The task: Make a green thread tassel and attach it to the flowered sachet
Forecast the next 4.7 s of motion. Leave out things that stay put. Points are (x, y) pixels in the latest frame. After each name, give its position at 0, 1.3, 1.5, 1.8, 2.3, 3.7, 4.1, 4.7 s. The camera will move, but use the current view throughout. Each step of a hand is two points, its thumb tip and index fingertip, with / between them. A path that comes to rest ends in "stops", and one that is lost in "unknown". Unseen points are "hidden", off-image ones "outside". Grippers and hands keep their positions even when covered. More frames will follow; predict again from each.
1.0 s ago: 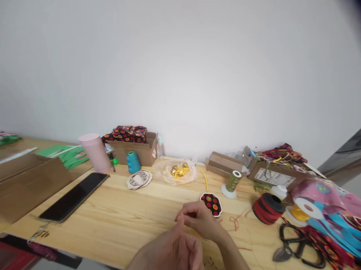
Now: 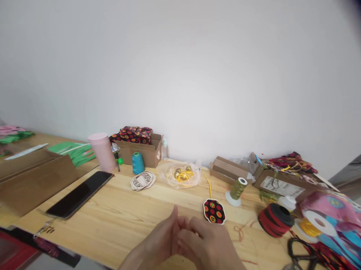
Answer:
left hand: (177, 205)/(190, 236) (154, 185)/(176, 179) (162, 189)/(185, 188) (163, 197)/(197, 226) (170, 191)/(181, 212) (158, 176)/(170, 167) (171, 185)/(189, 188) (175, 201)/(204, 239)

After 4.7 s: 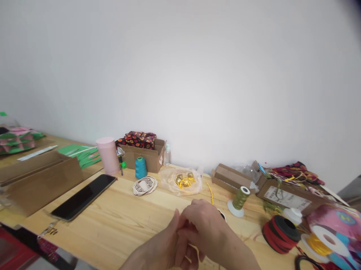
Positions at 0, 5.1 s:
left hand: (177, 207)/(205, 248) (217, 161)/(243, 182)

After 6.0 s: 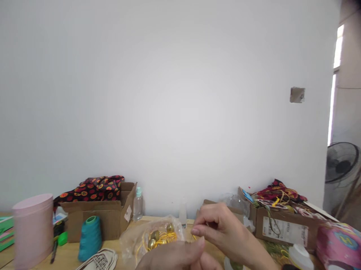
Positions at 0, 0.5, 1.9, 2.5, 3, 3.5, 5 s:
green thread bundle: hidden (158, 214) (169, 221) (175, 222) (186, 243) (172, 231) (184, 245)
left hand: (200, 230)/outside (153, 182)/(167, 172) (155, 190)/(178, 187) (163, 189)/(190, 186) unknown
right hand: (193, 229)/(195, 239) (177, 249)/(173, 256) (184, 233)/(185, 242) (184, 229)/(182, 236) (190, 220)/(186, 226) (189, 230)/(182, 232) (194, 227)/(191, 234)

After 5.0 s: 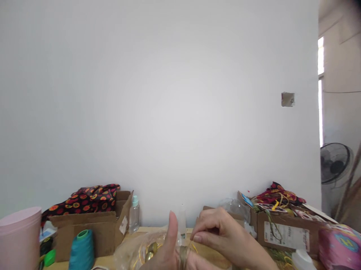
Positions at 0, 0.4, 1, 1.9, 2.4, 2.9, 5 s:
green thread bundle: (184, 256) (161, 228) (159, 221) (125, 219) (93, 218) (76, 216) (196, 266)
left hand: (181, 213)/(228, 237) (135, 193)/(171, 180) (137, 190)/(173, 187) (108, 195)/(118, 176) (72, 199)/(85, 178) (82, 202)/(95, 192) (191, 207)/(229, 218)
right hand: (194, 236)/(190, 244) (181, 269)/outside (196, 256)/outside (210, 210)/(207, 218) (230, 144)/(229, 148) (287, 19)/(277, 32) (204, 241)/(197, 251)

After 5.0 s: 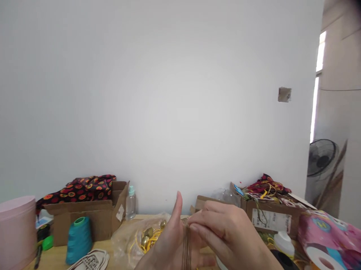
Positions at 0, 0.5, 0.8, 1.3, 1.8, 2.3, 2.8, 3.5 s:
green thread bundle: (187, 246) (191, 254) (176, 239) (158, 219) (155, 217) (155, 218) stops
left hand: (185, 195)/(220, 205) (192, 217)/(231, 238) (166, 232)/(198, 250) (153, 183)/(166, 171) (151, 182)/(162, 171) (151, 182)/(163, 169) (147, 183)/(165, 171) (143, 183)/(161, 171)
right hand: (195, 225)/(189, 234) (201, 218)/(204, 238) (195, 232)/(192, 243) (190, 209)/(186, 217) (175, 231)/(170, 231) (179, 226)/(173, 234) (181, 228)/(173, 237) (179, 238)/(175, 241)

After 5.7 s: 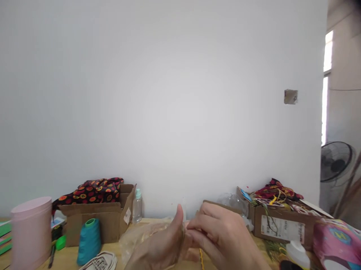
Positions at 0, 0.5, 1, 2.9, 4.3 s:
green thread bundle: (182, 241) (180, 259) (149, 210) (161, 229) (178, 261)
left hand: (183, 205)/(215, 228) (183, 234)/(204, 266) (124, 183)/(154, 167) (143, 192)/(175, 181) unknown
right hand: (191, 229)/(188, 234) (188, 235)/(184, 243) (171, 264)/outside (179, 250)/(176, 261) (188, 237)/(184, 246)

